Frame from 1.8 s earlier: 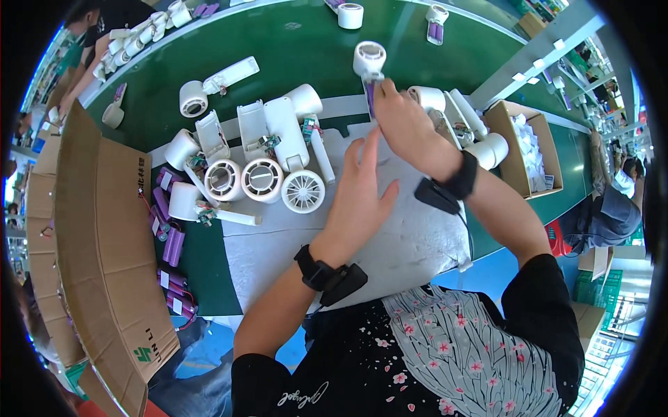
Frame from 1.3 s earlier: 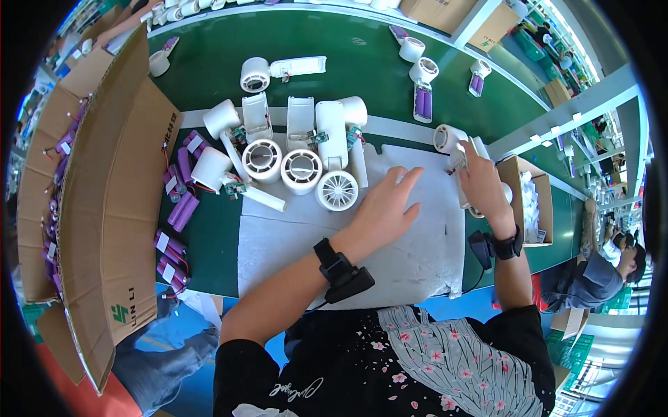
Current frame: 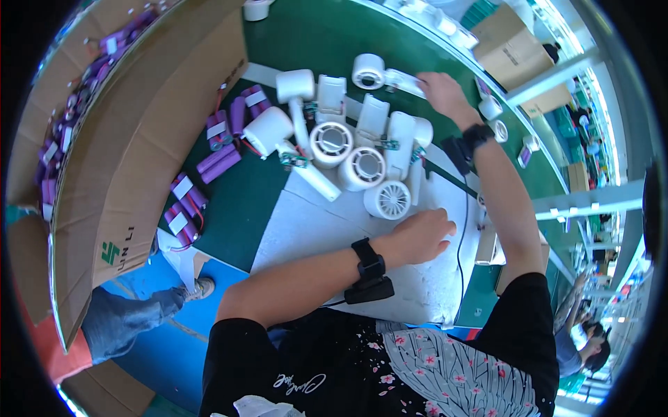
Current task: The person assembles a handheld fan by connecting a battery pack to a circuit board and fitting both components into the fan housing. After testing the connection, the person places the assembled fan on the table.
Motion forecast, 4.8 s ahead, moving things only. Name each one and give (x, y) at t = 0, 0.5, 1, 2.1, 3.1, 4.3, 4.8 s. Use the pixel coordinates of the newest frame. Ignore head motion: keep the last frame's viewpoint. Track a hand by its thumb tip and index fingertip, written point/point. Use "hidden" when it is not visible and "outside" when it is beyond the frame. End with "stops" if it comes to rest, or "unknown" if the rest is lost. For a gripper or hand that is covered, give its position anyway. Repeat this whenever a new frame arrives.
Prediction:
white handheld fan housing: (390, 78) (465, 212) hidden (463, 231) (458, 220) stops
purple battery pack: (181, 224) (181, 224) (181, 224) (493, 235) (457, 249) stops
small green circuit board: hidden hidden hidden hidden (443, 228) (450, 213) (453, 213)
left hand: (444, 245)/(447, 235) (456, 232)/(450, 209) (451, 249)/(448, 239) (447, 243)/(448, 237) (441, 233)/(447, 222) (456, 229)/(449, 223) (454, 225)/(453, 220)
right hand: (419, 84)/(418, 79) (476, 241)/(472, 223) (301, 298)/(282, 266) (523, 197)/(507, 211) (450, 239)/(460, 239) (456, 243)/(460, 236) (455, 238)/(457, 231)

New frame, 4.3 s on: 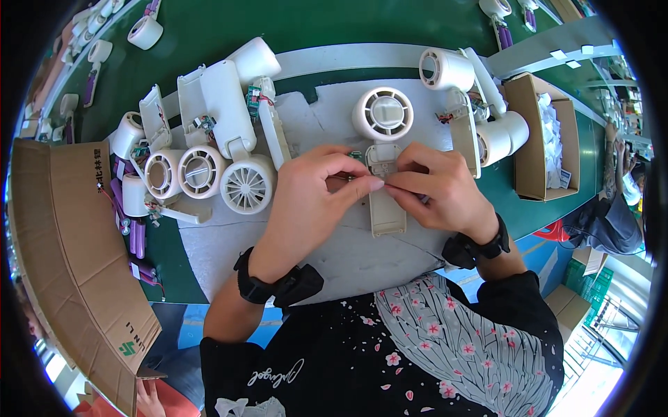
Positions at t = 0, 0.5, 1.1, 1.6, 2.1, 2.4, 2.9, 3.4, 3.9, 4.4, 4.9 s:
purple battery pack: (422, 196) (418, 192) (414, 189) (412, 196) (413, 194) (416, 193) (419, 180) (415, 178) (414, 170) (415, 174) (411, 179)
small green circuit board: (358, 163) (363, 160) (361, 168) (364, 168) (369, 166) (373, 169) (379, 160) (383, 162) (378, 161) (379, 166) (375, 169)
left hand: (375, 185)/(365, 176) (368, 181)/(369, 169) (364, 184)/(371, 153) (363, 189)/(369, 153) (365, 183)/(377, 152) (365, 185)/(389, 153) (364, 179)/(372, 150) stops
right hand: (397, 193)/(393, 185) (391, 187)/(386, 178) (386, 185)/(386, 179) (386, 188)/(388, 185) (388, 186)/(387, 182) (386, 184)/(382, 176) (384, 176)/(386, 145) (383, 175)/(382, 148) (379, 171)/(384, 149) (386, 172)/(384, 158) (385, 176)/(381, 161)

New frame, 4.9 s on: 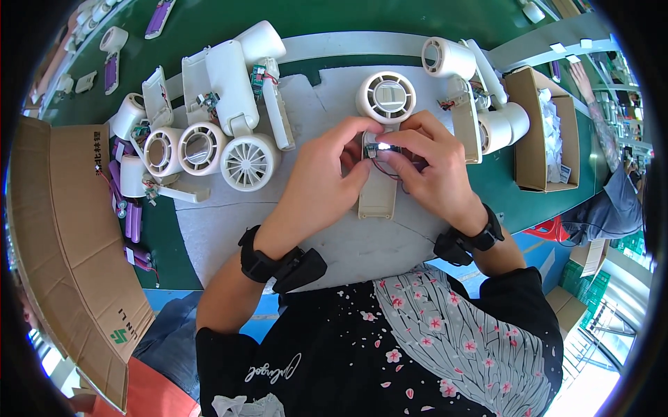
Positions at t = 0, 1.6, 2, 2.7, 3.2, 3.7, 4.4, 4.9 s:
purple battery pack: (415, 160) (425, 191) (443, 192) (437, 190) (433, 194) (436, 189) (440, 199) (452, 223)
small green circuit board: (378, 149) (375, 161) (394, 179) (399, 180) (393, 182) (394, 176) (387, 169) (407, 177)
left hand: (366, 166)/(376, 131) (366, 173)/(385, 147) (386, 193)/(407, 171) (389, 183)/(407, 164) (385, 189)/(407, 169) (383, 182)/(409, 163) (380, 181)/(400, 159) (402, 190)/(423, 167)
right hand: (388, 156)/(384, 140) (432, 206)/(419, 161) (458, 191)/(448, 179) (452, 205)/(452, 194) (456, 211)/(455, 202) (457, 199)/(458, 193) (479, 230)/(479, 193) (465, 229)/(454, 178)

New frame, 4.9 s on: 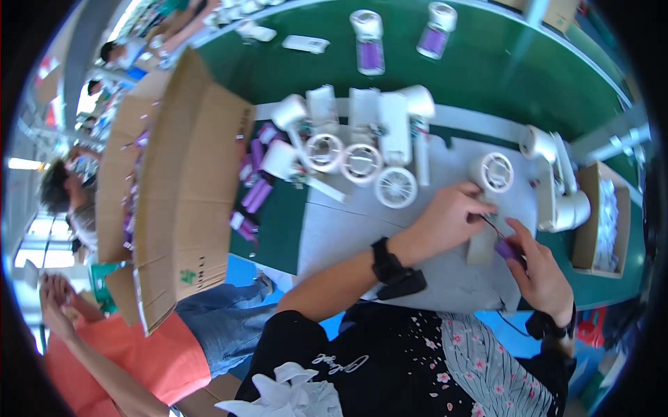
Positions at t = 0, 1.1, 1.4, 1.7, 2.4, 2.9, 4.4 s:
white handheld fan housing: (488, 203) (479, 183) (478, 181) (478, 180) (478, 172) (475, 176) (199, 219)
purple battery pack: (507, 250) (475, 232) (472, 230) (471, 228) (469, 223) (468, 230) hidden
small green circuit board: (482, 214) (479, 196) (478, 197) (476, 197) (471, 193) (469, 200) hidden
left hand: (477, 223)/(494, 208) (469, 203)/(482, 189) (467, 202)/(481, 189) (464, 202)/(479, 189) (466, 211)/(478, 185) (463, 218)/(476, 188) (469, 228)/(471, 212)
right hand: (515, 260)/(513, 217) (474, 259)/(477, 208) (470, 257)/(475, 218) (475, 251)/(477, 222) (465, 244)/(476, 205) (470, 252)/(473, 208) (356, 33)/(355, 16)

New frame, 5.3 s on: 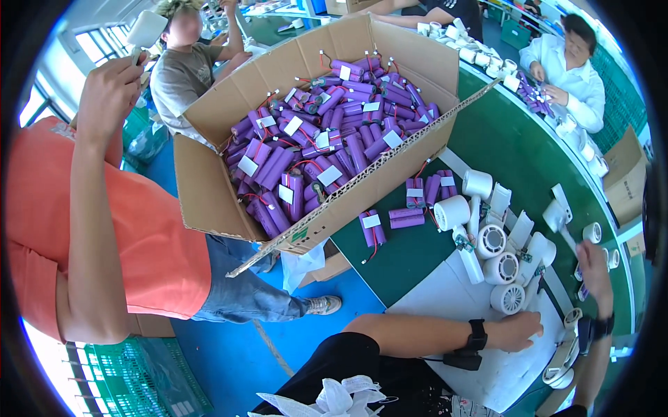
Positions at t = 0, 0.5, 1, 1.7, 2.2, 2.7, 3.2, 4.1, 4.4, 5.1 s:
white handheld fan housing: (563, 226) (551, 319) (511, 357) (515, 360) (539, 330) (549, 318) stops
purple battery pack: (373, 227) (373, 227) (373, 227) (379, 240) (562, 341) (547, 343) (533, 342) (527, 344) (528, 344) (535, 348)
left hand: (527, 347)/(533, 337) (531, 337)/(545, 314) (526, 353)/(541, 336) (520, 354)/(534, 341) (526, 341)/(526, 334) (530, 331)/(536, 319) (528, 327)/(537, 315) (529, 323)/(536, 324) (531, 326)/(538, 323) (537, 328)/(537, 322)
right hand: (581, 248)/(584, 253) (518, 359)/(523, 363) (489, 350)/(492, 323) (388, 265)/(382, 261) (595, 320)/(593, 314) (547, 327)/(553, 320) (533, 330)/(544, 335) (529, 337)/(539, 336) (530, 336)/(540, 335) (537, 334)/(543, 327)

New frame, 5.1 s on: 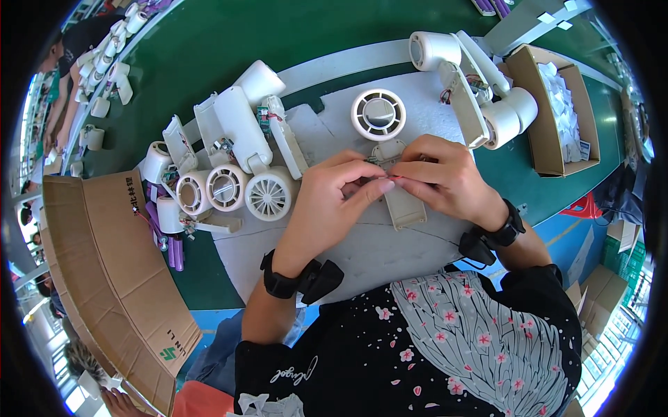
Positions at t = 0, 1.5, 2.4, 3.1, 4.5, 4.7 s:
purple battery pack: (429, 186) (428, 181) (420, 169) (415, 173) (419, 175) (420, 176)
left hand: (386, 189)/(381, 176) (377, 183)/(377, 151) (373, 180)/(377, 149) (370, 177)/(376, 159) (379, 183)/(373, 159) (381, 181)/(372, 158)
right hand: (400, 185)/(395, 173) (404, 184)/(397, 177) (392, 178)/(386, 147) (388, 176)/(384, 152) (393, 171)/(391, 157) (395, 173)/(392, 159)

